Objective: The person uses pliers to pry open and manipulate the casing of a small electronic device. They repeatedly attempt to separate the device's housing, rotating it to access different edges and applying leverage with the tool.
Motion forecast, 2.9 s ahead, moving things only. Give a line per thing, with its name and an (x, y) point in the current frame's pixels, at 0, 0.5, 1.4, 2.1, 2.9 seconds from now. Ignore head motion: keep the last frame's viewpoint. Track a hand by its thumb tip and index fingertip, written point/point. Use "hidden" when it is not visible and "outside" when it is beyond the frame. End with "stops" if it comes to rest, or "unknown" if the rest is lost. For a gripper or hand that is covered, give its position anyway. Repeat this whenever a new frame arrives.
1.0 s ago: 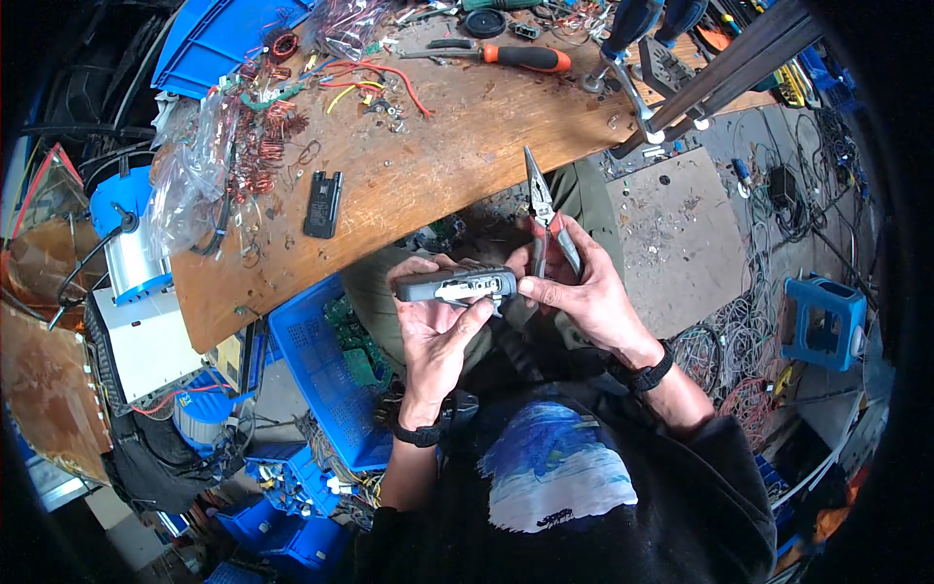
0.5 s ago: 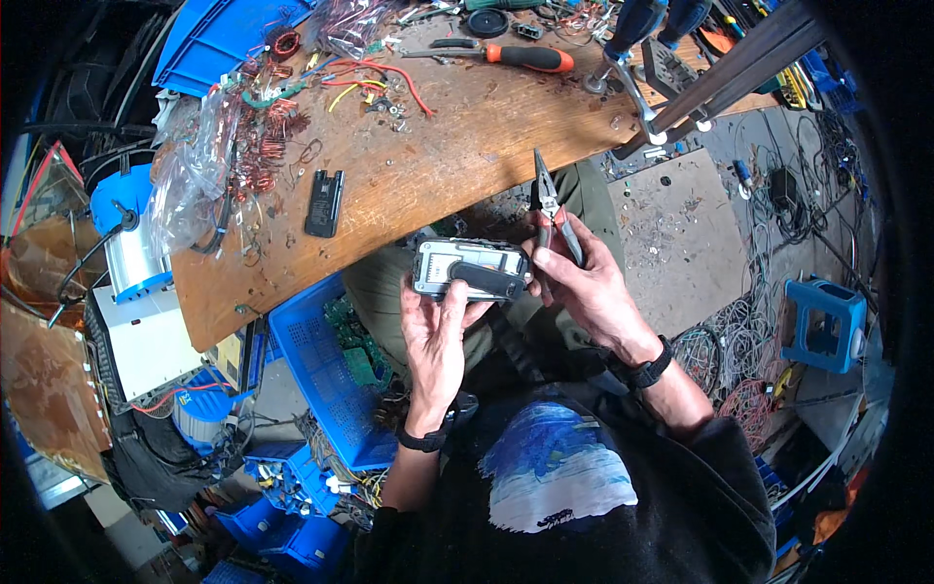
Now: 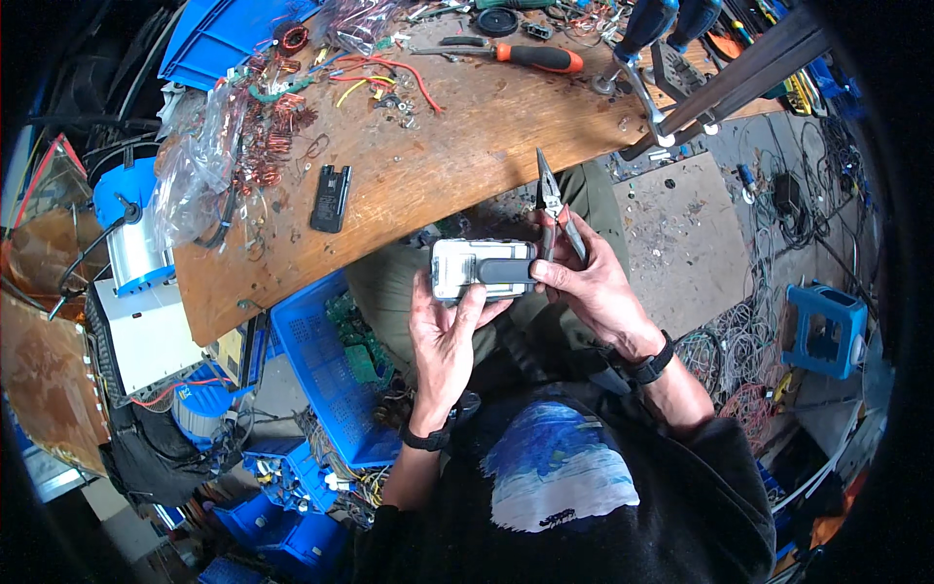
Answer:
small gray electronic device with black clip: (483, 269) (485, 276) (482, 282) (482, 292) (465, 293)
needle-nose pliers with red and gray handles: (555, 209) (562, 207) (544, 226) (532, 238) (543, 218)
left hand: (472, 283)/(455, 252) (476, 287)/(450, 255) (442, 287)/(435, 244) (440, 306)/(428, 252) (433, 301)/(423, 265)
right hand: (535, 269)/(535, 218) (538, 276)/(544, 212) (538, 265)/(526, 232) (533, 261)/(517, 240) (522, 308)/(526, 224)

